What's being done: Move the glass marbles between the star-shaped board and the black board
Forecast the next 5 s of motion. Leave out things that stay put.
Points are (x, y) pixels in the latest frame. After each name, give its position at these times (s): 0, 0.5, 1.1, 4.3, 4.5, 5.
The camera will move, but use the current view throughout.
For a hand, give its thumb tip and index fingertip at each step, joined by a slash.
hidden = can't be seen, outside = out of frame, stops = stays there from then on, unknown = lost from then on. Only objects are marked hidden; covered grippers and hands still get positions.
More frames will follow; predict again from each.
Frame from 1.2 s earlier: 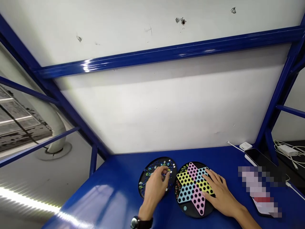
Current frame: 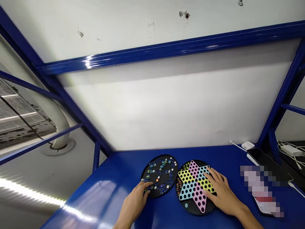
left hand: (147, 190)/(152, 184) (152, 186)/(155, 184) (153, 185)/(157, 182) (182, 178)/(185, 180) (168, 180)/(168, 182) (144, 183)/(142, 185)

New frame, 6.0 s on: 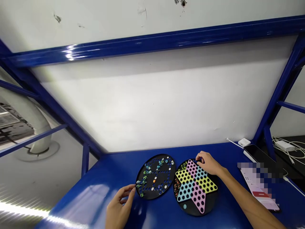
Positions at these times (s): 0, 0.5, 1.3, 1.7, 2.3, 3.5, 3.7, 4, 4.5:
left hand: (136, 187)/(135, 188) (140, 171)/(144, 163) (141, 180)/(142, 180) (147, 173)/(146, 173) (197, 162)/(198, 161) (161, 165)/(162, 162) (160, 166)/(162, 162) (167, 167)/(168, 163) (172, 168)/(174, 164)
right hand: (199, 161)/(197, 162) (206, 159)/(206, 163) (205, 157)/(206, 162) (205, 155)/(208, 163) (206, 154)/(207, 163) (206, 157)/(209, 165) (205, 157)/(209, 165) (205, 156)/(207, 164) (207, 153)/(206, 161)

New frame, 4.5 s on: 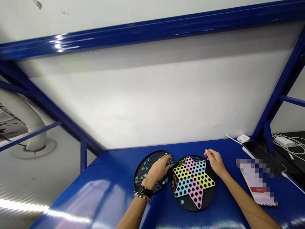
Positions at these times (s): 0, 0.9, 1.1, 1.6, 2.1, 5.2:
handful of blue glass marbles: hidden (199, 169) (210, 166) (209, 167) (211, 169) hidden
left hand: (169, 165)/(172, 161) (192, 162)/(196, 161) (168, 156)/(171, 153) (168, 155)/(169, 156) (199, 173)/(202, 170) (146, 173)/(149, 165)
right hand: (205, 150)/(204, 157) (195, 158)/(195, 164) (207, 156)/(207, 160) (206, 158)/(200, 157) (204, 157)/(206, 166) (241, 157)/(233, 141)

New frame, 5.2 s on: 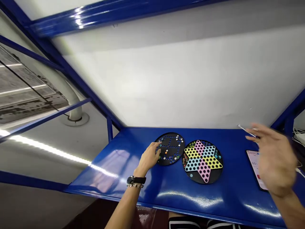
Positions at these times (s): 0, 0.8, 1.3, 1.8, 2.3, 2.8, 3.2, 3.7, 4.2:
left hand: (159, 148)/(162, 142) (216, 154)/(218, 154) (164, 152)/(166, 148) (159, 143)/(160, 138) (203, 149)/(205, 146) (220, 165)/(221, 157) (174, 158)/(179, 153) (155, 154)/(156, 148) (157, 153)/(160, 151)
right hand: (256, 144)/(249, 129) (227, 140)/(223, 140) (222, 144)/(219, 143) (219, 145)/(215, 147) (225, 143)/(218, 145) (224, 144)/(218, 146) (221, 145)/(216, 148) stops

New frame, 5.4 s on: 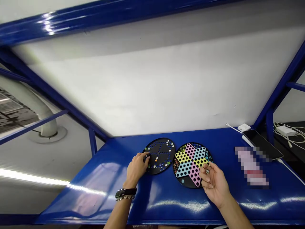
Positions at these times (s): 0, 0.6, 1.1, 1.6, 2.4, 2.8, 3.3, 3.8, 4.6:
handful of clear white glass marbles: (207, 172) (206, 176) (213, 178) hidden hidden hidden hidden hidden hidden
left hand: (147, 156)/(149, 153) (190, 163)/(194, 157) (172, 145)/(173, 145) (210, 176)/(216, 173) (156, 168)/(158, 165) (142, 164)/(144, 160) (150, 166)/(153, 165) (151, 151)/(151, 145) (206, 182)/(213, 184)
right hand: (207, 162)/(206, 167) (202, 165)/(203, 172) (210, 164)/(210, 172) unknown

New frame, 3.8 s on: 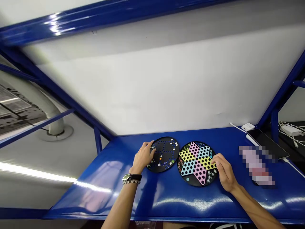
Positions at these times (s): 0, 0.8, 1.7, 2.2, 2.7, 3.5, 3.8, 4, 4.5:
handful of green glass marbles: hidden hidden (152, 160) (152, 160) (165, 166) (194, 180) stops
left hand: (154, 150)/(154, 143) (210, 180)/(217, 182) (152, 162)/(154, 159) (150, 161)/(154, 160) unknown

